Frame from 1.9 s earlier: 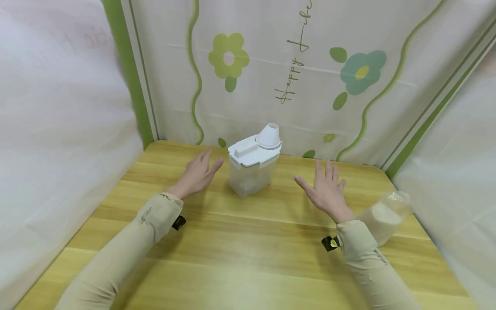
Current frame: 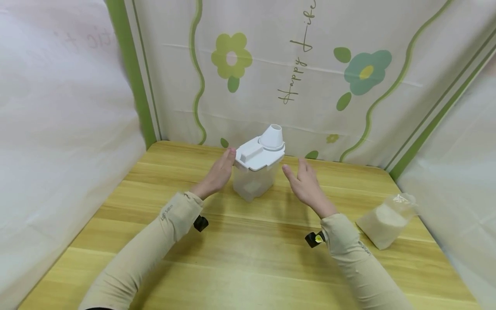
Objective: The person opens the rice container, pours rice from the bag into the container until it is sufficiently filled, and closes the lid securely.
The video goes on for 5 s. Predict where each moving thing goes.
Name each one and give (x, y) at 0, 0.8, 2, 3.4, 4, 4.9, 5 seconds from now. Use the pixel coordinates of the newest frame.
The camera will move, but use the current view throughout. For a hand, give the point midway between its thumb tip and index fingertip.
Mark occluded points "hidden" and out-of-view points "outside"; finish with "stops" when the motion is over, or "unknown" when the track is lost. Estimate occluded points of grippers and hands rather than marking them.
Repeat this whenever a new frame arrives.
clear rice container with white lid: (258, 165) (260, 168) (262, 170) (262, 187) (266, 198) stops
left hand: (235, 150) (240, 153) (248, 158) (247, 180) (249, 192) stops
right hand: (294, 162) (280, 161) (277, 163) (280, 181) (286, 194) stops

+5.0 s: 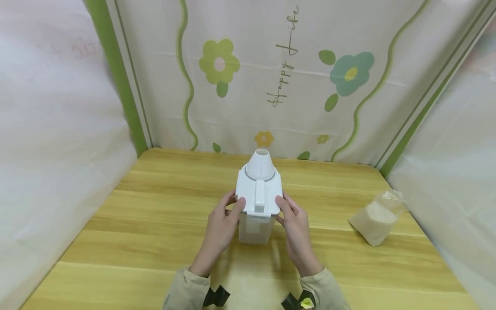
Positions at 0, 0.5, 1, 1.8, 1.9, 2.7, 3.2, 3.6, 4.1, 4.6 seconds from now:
left hand: (240, 195) (240, 196) (239, 195) (227, 192) (229, 190) (240, 185) stops
right hand: (279, 195) (279, 195) (279, 195) (286, 187) (284, 185) (273, 185) stops

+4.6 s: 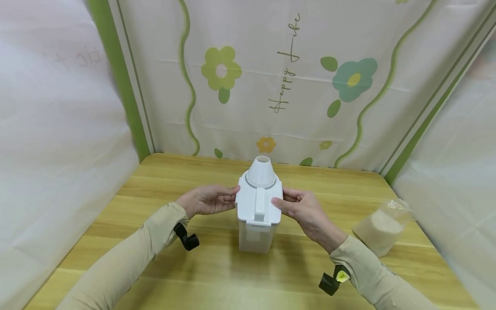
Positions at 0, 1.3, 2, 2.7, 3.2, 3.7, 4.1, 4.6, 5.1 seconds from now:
left hand: (239, 192) (238, 191) (238, 191) (243, 199) (247, 218) stops
right hand: (274, 196) (274, 196) (273, 196) (286, 198) (284, 200) stops

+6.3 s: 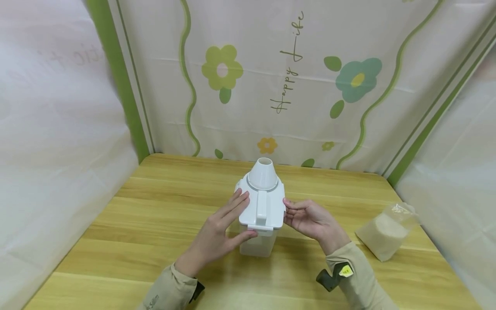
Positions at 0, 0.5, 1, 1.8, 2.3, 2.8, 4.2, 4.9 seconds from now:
right hand: (283, 203) (282, 203) (282, 201) (284, 202) (284, 200) (283, 199) (284, 201) (282, 177)

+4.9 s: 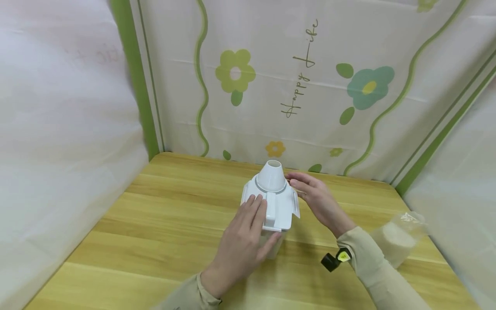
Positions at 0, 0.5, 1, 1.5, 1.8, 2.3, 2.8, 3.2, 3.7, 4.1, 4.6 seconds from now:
left hand: (272, 220) (273, 218) (259, 219) (240, 201) (241, 205) (241, 203) (237, 201) stops
right hand: (291, 179) (282, 181) (288, 193) (293, 207) (293, 212) (294, 207) (296, 211) stops

